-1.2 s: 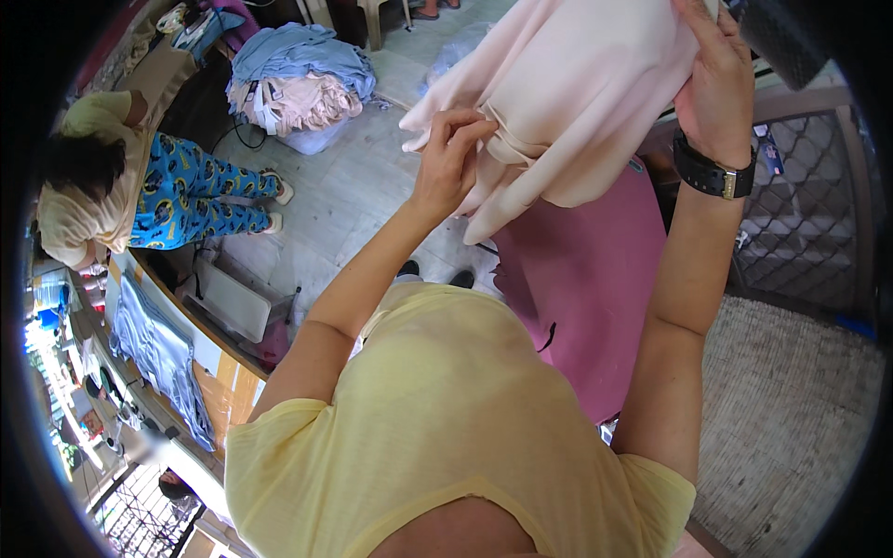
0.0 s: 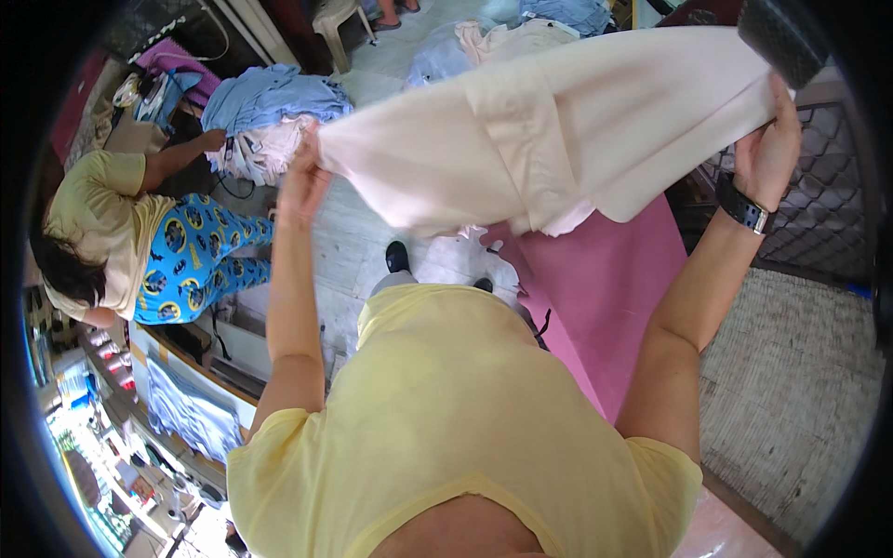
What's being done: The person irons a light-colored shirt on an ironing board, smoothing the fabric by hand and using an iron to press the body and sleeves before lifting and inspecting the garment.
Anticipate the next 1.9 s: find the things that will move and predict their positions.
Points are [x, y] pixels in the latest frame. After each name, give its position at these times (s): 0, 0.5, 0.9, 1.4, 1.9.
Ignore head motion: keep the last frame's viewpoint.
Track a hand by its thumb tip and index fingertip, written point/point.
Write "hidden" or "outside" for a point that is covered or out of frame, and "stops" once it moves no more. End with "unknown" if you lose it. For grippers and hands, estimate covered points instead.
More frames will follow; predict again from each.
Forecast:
pale pink garment: [530, 137] [439, 15] outside outside outside
left hand: [312, 140]/[319, 124] outside outside outside outside
right hand: [782, 76]/[766, 59] [683, 51]/[675, 27] [674, 11]/[672, 3] [621, 3]/outside [610, 31]/[612, 28]

